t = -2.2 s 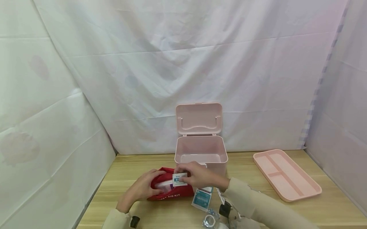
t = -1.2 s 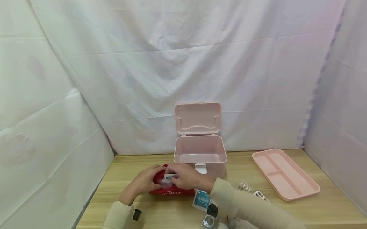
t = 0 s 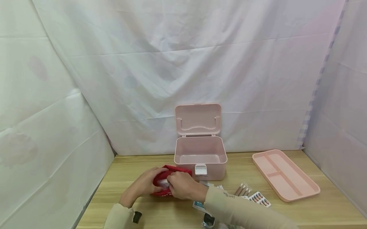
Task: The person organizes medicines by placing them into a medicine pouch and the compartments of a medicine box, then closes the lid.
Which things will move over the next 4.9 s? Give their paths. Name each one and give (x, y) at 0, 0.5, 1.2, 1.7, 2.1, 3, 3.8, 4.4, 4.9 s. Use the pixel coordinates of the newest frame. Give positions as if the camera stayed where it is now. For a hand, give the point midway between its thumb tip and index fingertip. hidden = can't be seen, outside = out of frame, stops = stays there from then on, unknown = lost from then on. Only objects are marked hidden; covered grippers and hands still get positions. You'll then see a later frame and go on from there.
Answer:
red first aid pouch: (166, 181) (169, 183) (173, 183) stops
wrapped white gauze roll: (222, 227) (222, 227) (222, 227) hidden hidden hidden (217, 220) (216, 218) (214, 212)
tape roll in clear wrapper: (208, 224) (208, 224) (208, 224) hidden hidden (211, 218) (213, 207) stops
right hand: (169, 187) (171, 181) (201, 222) outside outside (207, 228) (216, 219) (217, 217) (213, 213)

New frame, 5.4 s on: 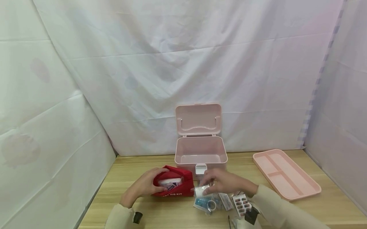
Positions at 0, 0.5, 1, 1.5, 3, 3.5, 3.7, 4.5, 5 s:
wrapped white gauze roll: (202, 190) (190, 178) (177, 172) (170, 177) hidden hidden hidden hidden hidden
right hand: (202, 194) (187, 180) (174, 175) (169, 180) (171, 191) (170, 194) (169, 192) (201, 208) outside

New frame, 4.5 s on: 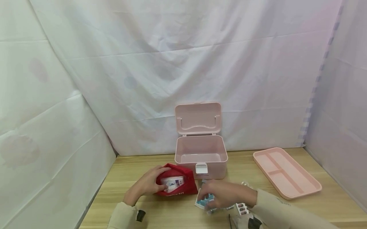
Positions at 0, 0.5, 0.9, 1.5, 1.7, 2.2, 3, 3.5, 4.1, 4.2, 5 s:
small white and pale blue packet: hidden hidden hidden hidden hidden hidden (214, 225) (212, 221) (199, 178) (196, 175) (175, 175)
right hand: (202, 208) outside outside outside outside outside outside (210, 219) (199, 178) (196, 175) (174, 177)

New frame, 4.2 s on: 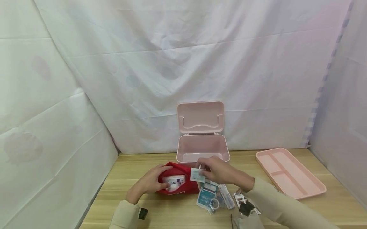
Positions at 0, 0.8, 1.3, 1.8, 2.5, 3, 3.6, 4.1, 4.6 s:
small white and pale blue packet: (198, 175) (176, 174) (171, 180) hidden hidden hidden hidden hidden hidden
right hand: (198, 174) (176, 176) (176, 182) (179, 187) (180, 178) (192, 172) (214, 178) (216, 188) (212, 189)

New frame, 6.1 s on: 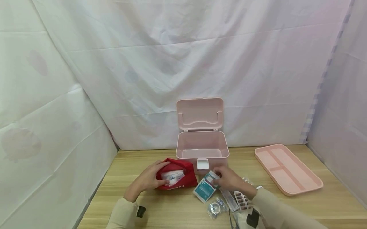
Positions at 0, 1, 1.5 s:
teal and white bandage pack: (207, 186) (212, 172) (208, 164)
right hand: (213, 183) (217, 169) (211, 165)

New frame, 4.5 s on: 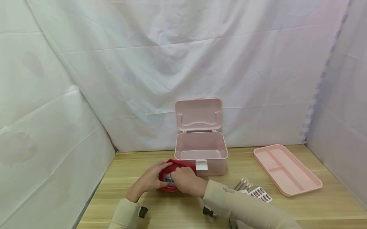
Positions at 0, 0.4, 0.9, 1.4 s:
right hand: (175, 184) (176, 183) (178, 178) (200, 179)

